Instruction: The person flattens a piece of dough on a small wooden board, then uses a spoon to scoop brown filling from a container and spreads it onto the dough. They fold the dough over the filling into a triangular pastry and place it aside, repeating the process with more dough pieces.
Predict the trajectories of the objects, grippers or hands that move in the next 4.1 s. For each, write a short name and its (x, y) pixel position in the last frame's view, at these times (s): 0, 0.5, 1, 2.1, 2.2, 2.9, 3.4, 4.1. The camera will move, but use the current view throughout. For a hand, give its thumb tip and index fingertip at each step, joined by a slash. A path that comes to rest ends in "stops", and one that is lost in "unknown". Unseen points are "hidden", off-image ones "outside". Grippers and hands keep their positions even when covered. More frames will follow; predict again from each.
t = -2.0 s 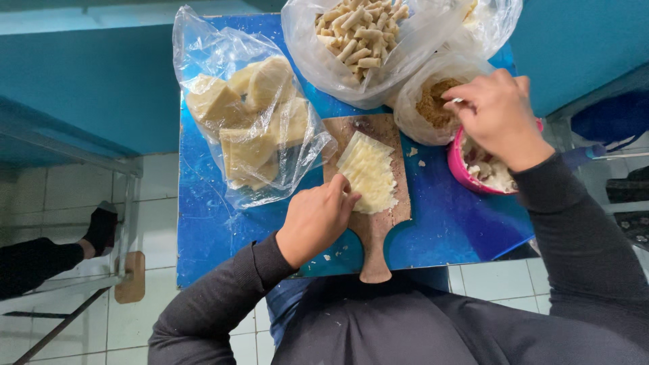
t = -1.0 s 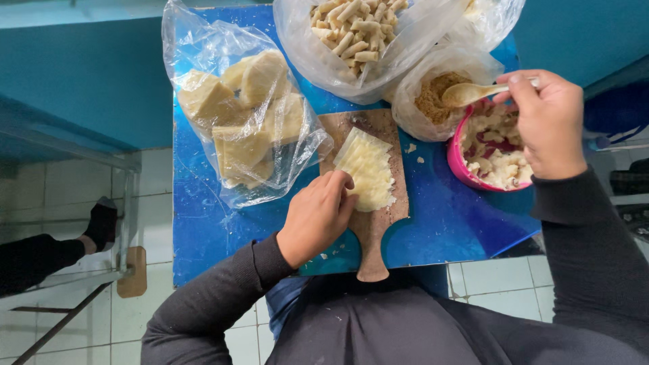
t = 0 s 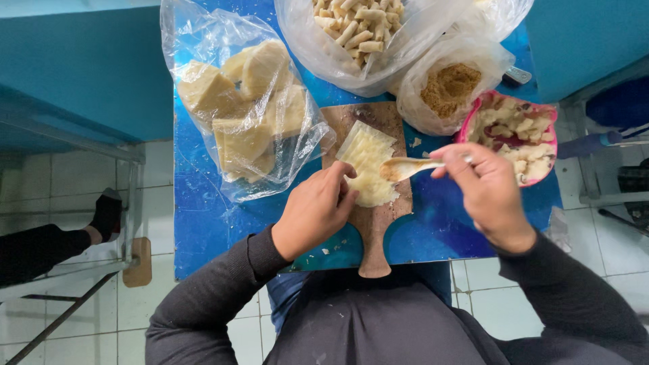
small cream plastic spoon: (422, 164) (396, 184) (447, 142) (463, 97) stops
left hand: (356, 194)/(352, 177) (354, 191)/(350, 174) (357, 191)/(356, 173) (364, 196)/(369, 178) (364, 197)/(369, 178) (361, 202)/(366, 195) (371, 204)/(363, 194) (363, 189)/(364, 184)
right hand: (448, 156)/(435, 156) (415, 192)/(413, 186) (479, 139)/(471, 138) (392, 199)/(397, 196) (391, 199)/(395, 194) (378, 197)/(379, 191) (380, 193)/(382, 190) (379, 186)/(375, 182)

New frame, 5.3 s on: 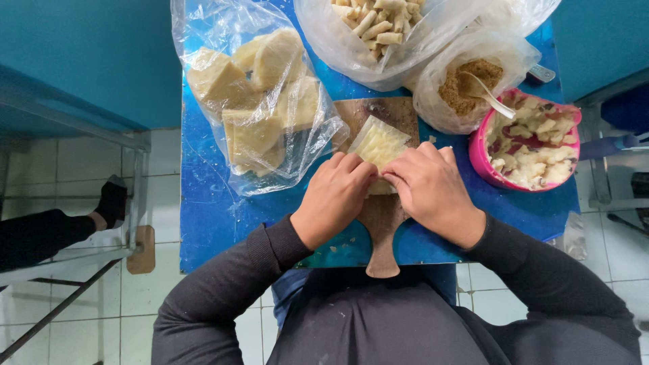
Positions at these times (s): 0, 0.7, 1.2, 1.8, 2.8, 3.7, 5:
left hand: (370, 181)/(373, 178) (367, 177)/(368, 172) (367, 187)/(354, 175) (377, 207)/(366, 193) (368, 202)/(367, 199) (369, 198)/(365, 194) (365, 199)/(359, 198)
right hand: (386, 179)/(387, 176) (387, 172)/(388, 166) (392, 170)/(380, 158) (450, 61)/(447, 34) (516, 185)/(492, 176) (416, 207)/(393, 183) (408, 209)/(378, 188)

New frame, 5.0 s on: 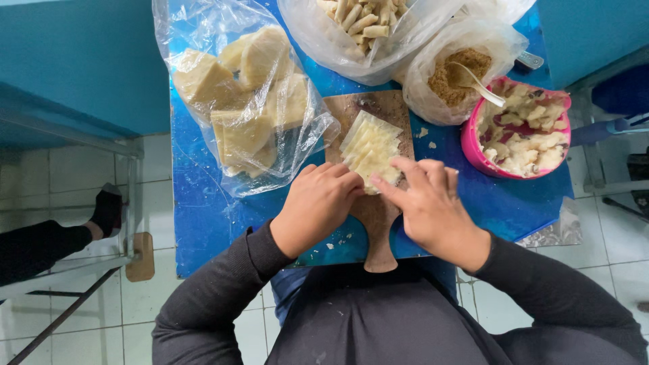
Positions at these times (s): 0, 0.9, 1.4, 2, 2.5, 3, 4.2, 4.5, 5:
small cream plastic spoon: (475, 84) (485, 70) (491, 70) (439, 139) (401, 176) (471, 91) (463, 87) stops
left hand: (360, 192)/(355, 191) (358, 183)/(348, 180) (362, 183)/(355, 171) (360, 187)/(351, 173) (361, 184)/(352, 179) (366, 181)/(365, 169) (364, 187)/(383, 161) (373, 181)/(383, 158) (369, 187)/(376, 178)
right hand: (404, 200)/(373, 180) (496, 76)/(497, 71) (511, 54)/(501, 59) (466, 130)/(454, 130) (417, 192)/(408, 183) (471, 114)/(467, 99) (398, 178)/(396, 166) (398, 178)/(395, 167) (387, 182)/(386, 173)

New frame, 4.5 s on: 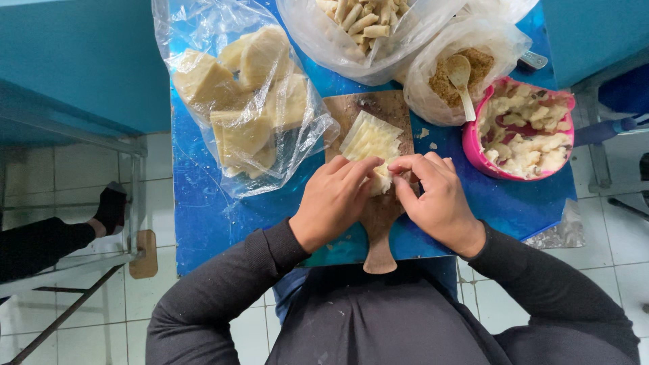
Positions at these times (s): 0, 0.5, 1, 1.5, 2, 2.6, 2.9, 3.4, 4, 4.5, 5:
left hand: (371, 184)/(381, 160) (367, 189)/(374, 180) (375, 196)/(370, 182) (367, 181)/(366, 170) (370, 181)/(367, 175) (363, 181)/(368, 173) (366, 178)/(365, 171) (366, 170)/(363, 168) (362, 174)/(365, 167) (364, 170)/(363, 164) (364, 166)/(364, 160)
right hand: (396, 180)/(393, 169) (385, 184)/(384, 175) (384, 183)/(385, 177) (382, 176)/(389, 174) (381, 181)/(380, 174) (380, 177)/(379, 172) (376, 175)/(376, 170) (380, 172)/(379, 167) (379, 164)/(381, 159) (377, 164)/(376, 163) (377, 163)/(376, 161)

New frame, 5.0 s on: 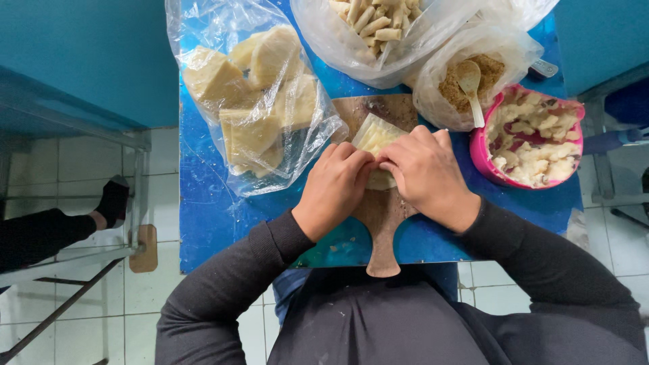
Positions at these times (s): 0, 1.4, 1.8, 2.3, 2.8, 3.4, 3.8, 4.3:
thin pale yellow dough wrapper: (377, 162) (379, 149) (377, 157) (373, 159) (371, 168) (379, 171) (386, 177) (387, 181)
left hand: (371, 167)/(371, 161) (378, 163)/(369, 149) (378, 168)/(378, 156) (378, 171)/(377, 157) (379, 181)/(381, 151) (383, 183)/(389, 147) stops
right hand: (383, 165)/(383, 163) (395, 152)/(394, 137) (389, 161)/(392, 156) (402, 202)/(406, 159) (415, 198)/(420, 168) (485, 197)/(505, 170) (486, 190)/(506, 176) (413, 213)/(400, 179)

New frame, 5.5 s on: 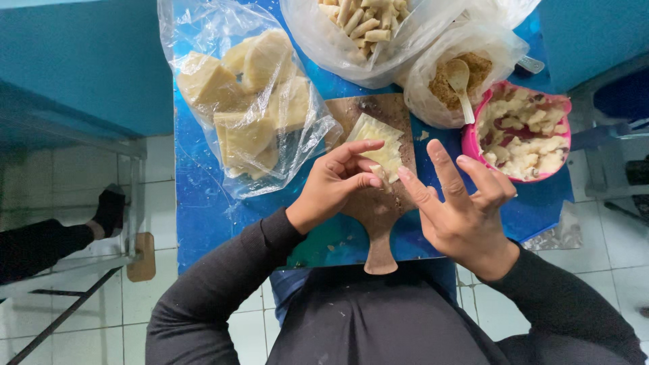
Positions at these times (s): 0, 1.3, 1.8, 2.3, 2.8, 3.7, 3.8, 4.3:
small cream plastic spoon: (462, 91) (462, 91) (462, 91) (462, 91) (462, 91) (461, 88) (458, 83) (455, 78)
left hand: (375, 180)/(380, 144) (377, 181)/(380, 145) (376, 182)/(379, 139) (376, 182)/(378, 138) (378, 185)/(371, 127) (358, 176)/(344, 169) (357, 176)/(342, 170) (357, 178)/(345, 175)
right hand: (432, 190)/(400, 170) (385, 198)/(399, 184) (386, 184)/(397, 175) (389, 185)/(398, 177) (397, 178)/(406, 165) (455, 126)/(467, 109) (461, 117)/(466, 104) (468, 95)/(470, 99)

